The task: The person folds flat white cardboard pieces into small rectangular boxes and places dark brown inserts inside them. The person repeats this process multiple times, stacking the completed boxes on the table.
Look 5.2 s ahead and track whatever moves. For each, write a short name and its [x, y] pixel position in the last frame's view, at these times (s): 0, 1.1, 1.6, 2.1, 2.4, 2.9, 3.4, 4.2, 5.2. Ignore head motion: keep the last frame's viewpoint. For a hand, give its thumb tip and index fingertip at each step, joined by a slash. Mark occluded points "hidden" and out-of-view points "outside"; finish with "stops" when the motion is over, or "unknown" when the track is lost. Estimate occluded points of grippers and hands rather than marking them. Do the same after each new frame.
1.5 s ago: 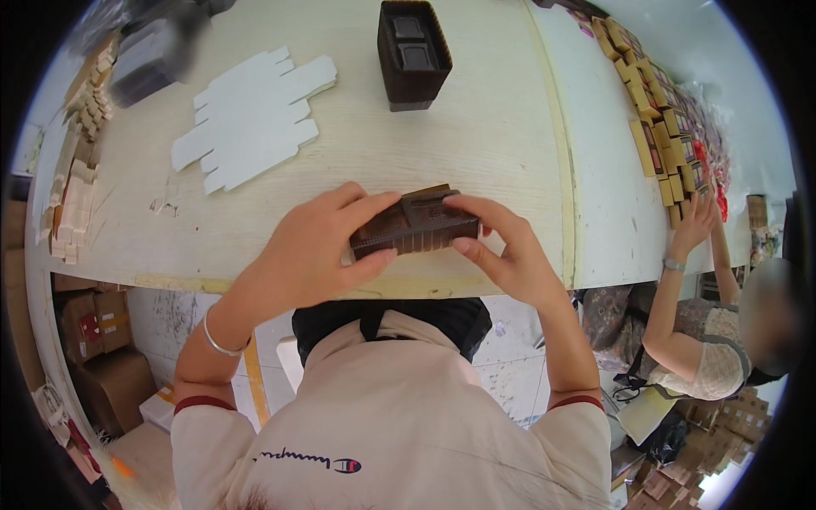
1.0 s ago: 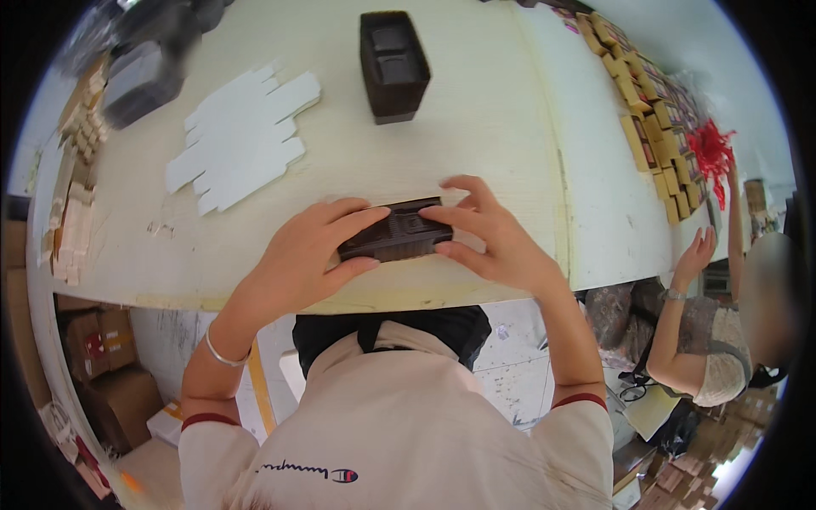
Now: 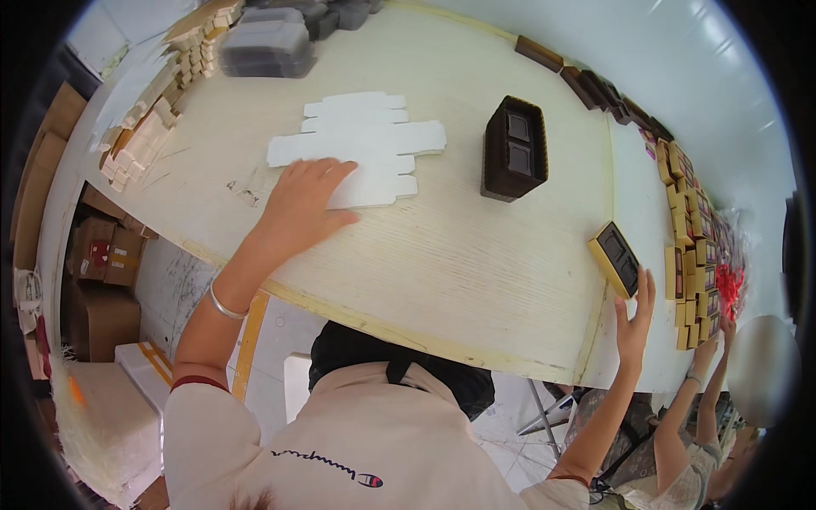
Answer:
gold and white cardboard box: [612, 260] [628, 249] stops
dark brown plastic insert: [620, 256] [635, 248] stops
gold and white cardboard box: [357, 148] [473, 290] [471, 300] [475, 314] [467, 330] [462, 320] [458, 306] [491, 296] [493, 290]
left hand: [351, 216]/[352, 169] [441, 327]/[453, 313] [420, 348]/[431, 334] [431, 299]/[442, 286] [449, 295]/[466, 294] [440, 298]/[450, 299] [422, 320]/[429, 305] [430, 337]/[449, 317] [465, 338]/[464, 328]
right hand: [617, 294]/[636, 268] [481, 354]/[484, 336] [475, 355]/[472, 344] [450, 375]/[464, 334] [468, 375]/[464, 356] [449, 363]/[447, 343] [466, 329]/[460, 321] [469, 345]/[484, 335] [466, 349]/[474, 336]

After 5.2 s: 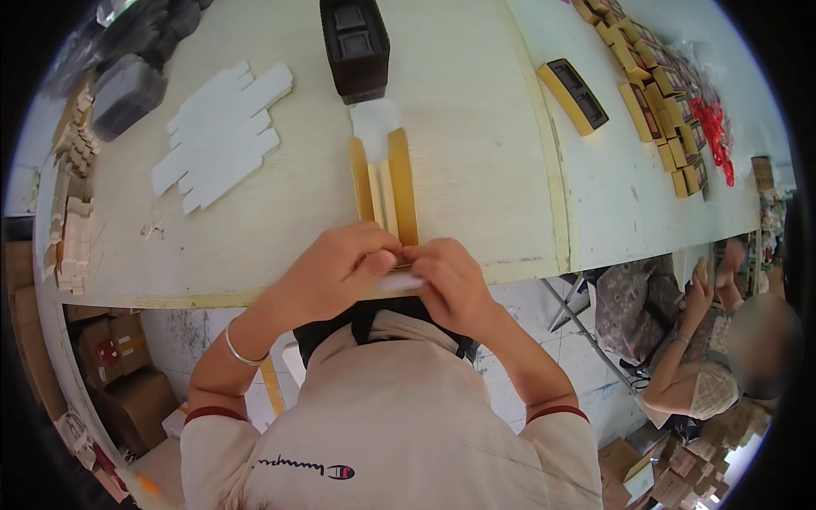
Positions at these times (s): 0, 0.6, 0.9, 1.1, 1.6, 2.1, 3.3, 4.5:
gold and white cardboard box: [386, 204] [378, 193] [375, 187] [383, 185] [407, 226] [357, 232] [385, 201] [380, 174]
left hand: [399, 269]/[394, 257] [381, 250]/[370, 220] [375, 255]/[380, 237] [370, 255]/[376, 247] [355, 277]/[356, 266] [346, 272]/[358, 252] [397, 260]/[387, 248] [379, 239]/[380, 227]
right hand: [411, 279]/[406, 263] [405, 252]/[400, 227] [408, 263]/[400, 239] [408, 262]/[399, 247] [381, 294]/[373, 288] [430, 264]/[424, 250] [414, 254]/[405, 241] [407, 246]/[398, 220]

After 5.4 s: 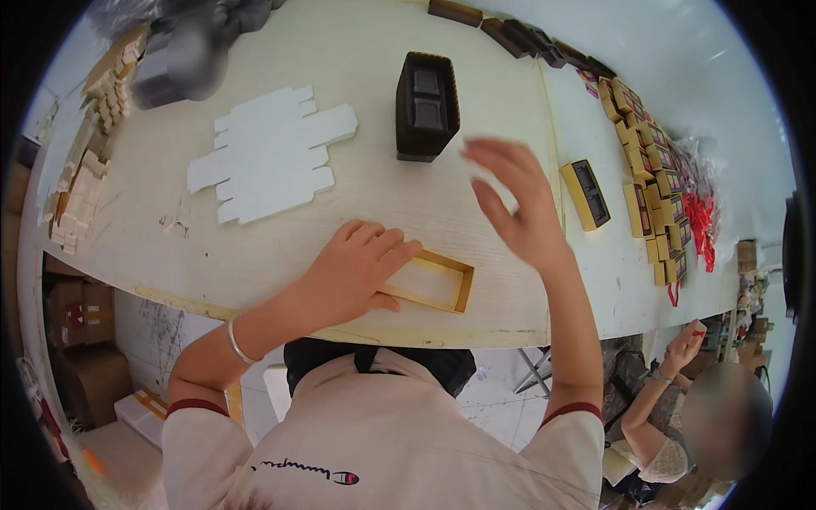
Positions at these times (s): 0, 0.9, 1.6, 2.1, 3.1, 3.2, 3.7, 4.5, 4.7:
gold and white cardboard box: [418, 279] [427, 261] [424, 289] [419, 283] [548, 211] [550, 214] stops
dark brown plastic insert: [428, 97] [438, 286] [428, 268] [420, 273] [557, 205] [558, 209] stops
gold and white cardboard box: [272, 153] [272, 153] [272, 153] [272, 153] [270, 153] [268, 152] [393, 290] [397, 287] [408, 280]
left hand: [389, 306]/[415, 251] [399, 318]/[413, 275] [390, 294]/[420, 256] [383, 309]/[420, 265] [262, 219]/[264, 196] [256, 209]/[260, 192] [346, 351]/[362, 344] [379, 310]/[374, 307] [380, 318]/[376, 311]
right hand: [468, 190]/[459, 173] [501, 279]/[476, 259] [452, 297]/[459, 277] [460, 310]/[446, 285] [529, 237]/[540, 206] [511, 244]/[523, 211] [410, 361]/[402, 348] [418, 317]/[418, 312] [408, 326]/[411, 307]

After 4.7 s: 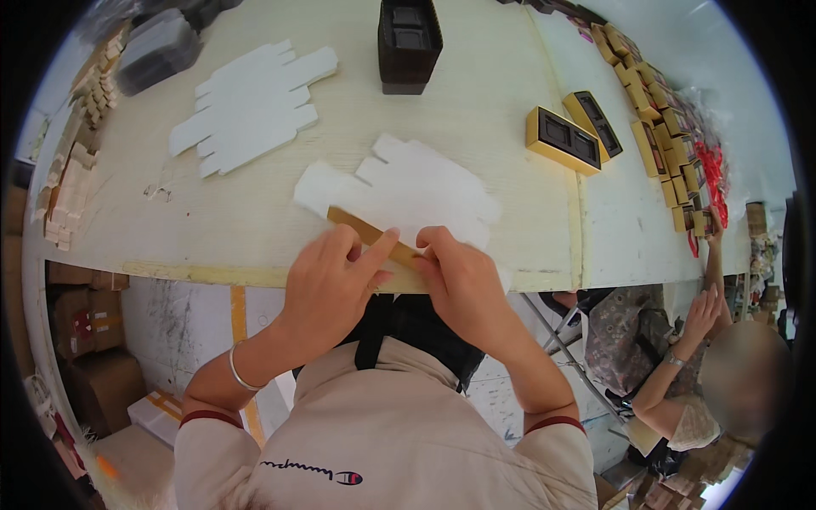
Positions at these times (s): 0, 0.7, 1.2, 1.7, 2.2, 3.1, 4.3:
gold and white cardboard box: [405, 214] [401, 253] [411, 245] [409, 248] [415, 236] [425, 215] [405, 210]
left hand: [377, 264]/[372, 256] [392, 219]/[403, 213] [402, 220]/[409, 217] [383, 249]/[392, 243] [396, 266]/[383, 255] [390, 276]/[388, 264] [415, 274]/[410, 257]
right hand: [412, 273]/[413, 249] [417, 314]/[426, 291] [415, 298]/[411, 275] [414, 282]/[418, 274] [460, 238]/[460, 222] [434, 301]/[432, 280] [430, 281]/[430, 262]

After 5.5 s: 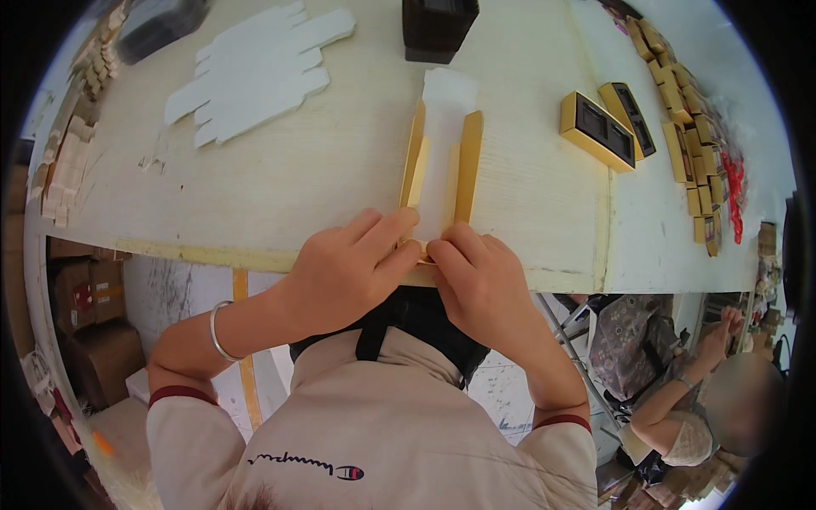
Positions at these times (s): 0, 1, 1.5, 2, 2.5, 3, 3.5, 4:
gold and white cardboard box: [437, 185] [445, 190] [438, 234] [425, 217] [430, 215] [434, 203] [424, 202] [428, 198]
left hand: [400, 256]/[403, 245] [386, 257]/[402, 243] [364, 251]/[376, 226] [390, 287]/[422, 255] [399, 283]/[402, 266] [423, 272]/[430, 264] [411, 276]/[420, 254] [415, 261]/[426, 217]
right hand: [443, 269]/[436, 261] [430, 274]/[427, 249] [489, 273]/[505, 226] [443, 305]/[456, 246] [450, 282]/[463, 269] [455, 276]/[445, 262] [442, 288]/[435, 269] [437, 263]/[449, 251]

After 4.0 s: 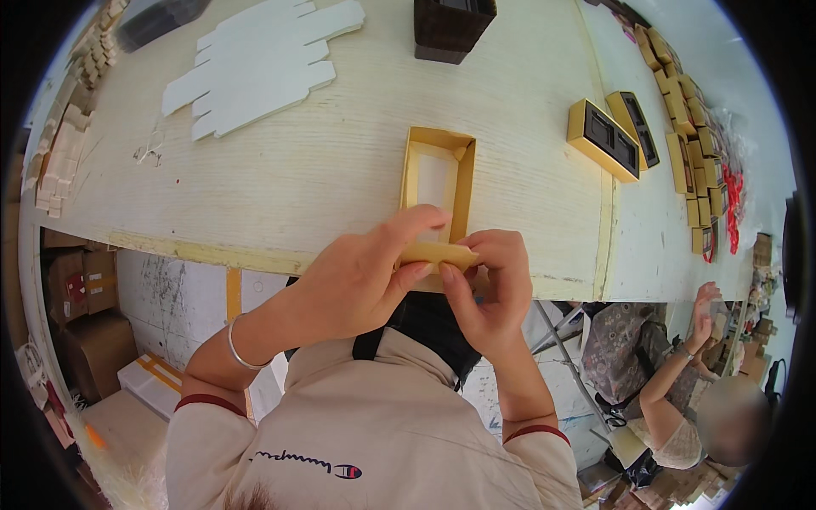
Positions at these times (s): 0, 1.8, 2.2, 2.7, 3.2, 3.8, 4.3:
gold and white cardboard box: [436, 201] [424, 225] [425, 224] [429, 220] [429, 220] hidden hidden
dark brown plastic insert: [455, 6] [455, 6] [455, 6] outside [460, 226] [428, 213] [406, 220]
left hand: [419, 264]/[434, 221] [385, 259]/[408, 198] [392, 264]/[409, 191] [375, 264]/[322, 138] [389, 263]/[424, 204] [366, 242]/[386, 189] [354, 253]/[372, 189]
right hand: [441, 267]/[455, 256] [470, 274]/[469, 240] [502, 87]/[508, 32] outside [544, 245]/[522, 169] [467, 246]/[484, 178] [441, 247]/[459, 182]

